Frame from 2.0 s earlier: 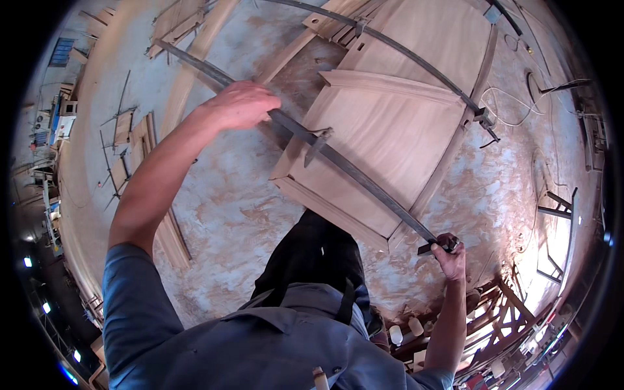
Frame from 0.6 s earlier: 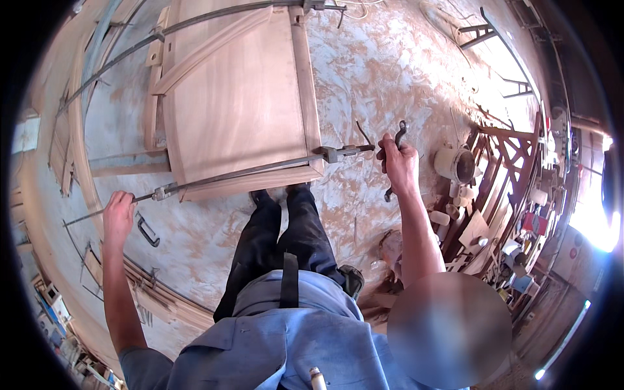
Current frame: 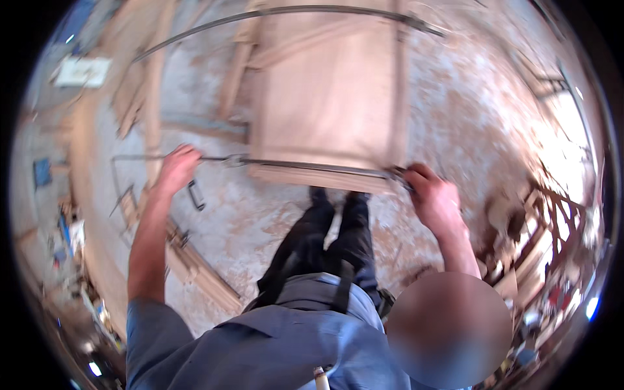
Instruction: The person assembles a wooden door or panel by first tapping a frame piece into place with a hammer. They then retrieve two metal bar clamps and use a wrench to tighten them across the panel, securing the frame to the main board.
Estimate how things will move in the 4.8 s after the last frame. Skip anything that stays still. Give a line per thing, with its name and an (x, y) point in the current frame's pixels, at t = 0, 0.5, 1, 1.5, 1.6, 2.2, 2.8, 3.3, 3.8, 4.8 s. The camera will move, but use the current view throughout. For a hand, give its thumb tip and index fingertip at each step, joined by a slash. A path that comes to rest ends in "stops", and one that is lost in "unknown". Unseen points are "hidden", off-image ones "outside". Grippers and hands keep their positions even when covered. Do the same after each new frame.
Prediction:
metal ring wrench: (421, 185) (453, 190) (450, 207) (454, 201) (467, 190) (448, 194) (440, 189) (452, 190) (443, 202) (461, 188)
right hand: (416, 190)/(406, 178) (455, 161)/(445, 165) (456, 178)/(449, 185) (464, 173)/(456, 180) (481, 167)/(472, 173) (422, 186)/(424, 180) (428, 183)/(432, 172) (466, 163)/(453, 158) (448, 170)/(432, 173) (451, 179)/(446, 181)

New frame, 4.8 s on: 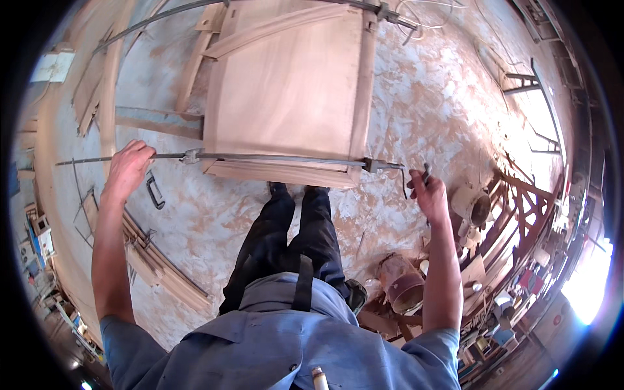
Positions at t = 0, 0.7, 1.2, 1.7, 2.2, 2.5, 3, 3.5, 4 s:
long metal bar clamp: (255, 158) (232, 157) (265, 160) (269, 159) (266, 159) (241, 159) (228, 158) (225, 159) (256, 165)
metal ring wrench: (426, 179) (391, 163) (400, 194) (399, 192) (401, 193) (432, 197) (395, 176) (396, 178) (420, 206)
left hand: (152, 162)/(151, 156) (149, 159)/(150, 155) (144, 162)/(145, 155) (139, 160)/(142, 153) (142, 161)/(145, 153) (148, 160)/(148, 156) (151, 161)/(151, 157) (151, 163)/(152, 158) (146, 165)/(147, 160)
right hand: (415, 171)/(410, 172) (381, 160)/(382, 158) (399, 161)/(387, 168) (404, 159)/(387, 166) (411, 161)/(395, 157) (432, 167)/(419, 170) (372, 177)/(372, 161) (374, 178)/(374, 164) (421, 168)/(407, 178)

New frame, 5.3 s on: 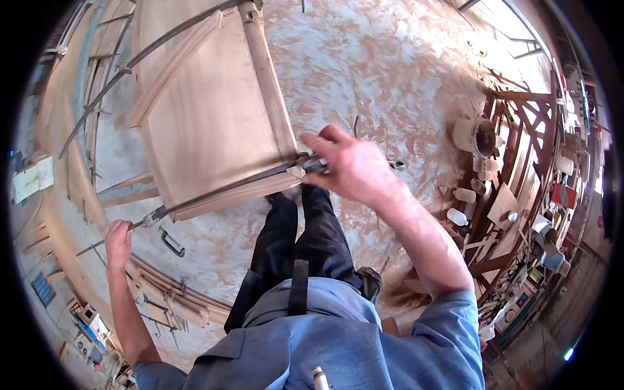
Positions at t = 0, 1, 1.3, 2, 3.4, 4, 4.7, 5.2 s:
long metal bar clamp: (216, 192) (197, 199) (196, 201) (212, 201) stops
metal ring wrench: (356, 165) (337, 160) (338, 160) (331, 171) (328, 171) (380, 151) (382, 154) (380, 142)
left hand: (130, 232)/(129, 225) (146, 219)/(147, 216) (146, 223)/(147, 220) (146, 226)/(146, 221) (256, 192)/(254, 184) stops
right hand: (311, 174)/(310, 144) (330, 168)/(324, 149) (333, 172)/(327, 153) (325, 178)/(321, 158) (327, 178)/(321, 157) (366, 154)/(353, 145) (370, 147)/(359, 146) (364, 144)/(355, 138)

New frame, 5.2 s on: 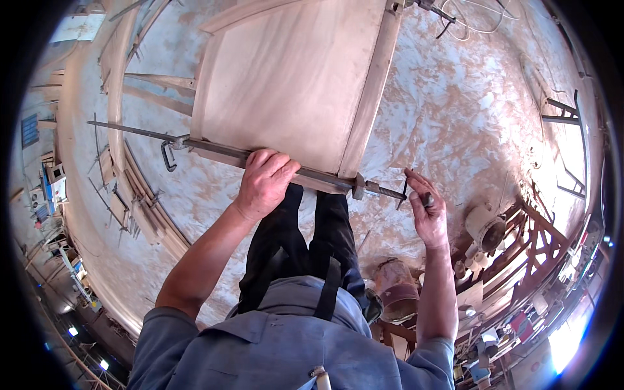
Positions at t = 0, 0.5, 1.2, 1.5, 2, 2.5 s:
metal ring wrench: (427, 200) (415, 209) (410, 223) (406, 225) (422, 225) (425, 221)
left hand: (290, 174)/(296, 165) (294, 176)/(300, 168) (300, 192)/(304, 168) (297, 191)/(299, 169) stops
right hand: (413, 192)/(409, 182) (400, 204)/(405, 187) (404, 184)/(396, 193) (391, 231)/(396, 203) (401, 220)/(399, 213) (397, 217)/(400, 208)

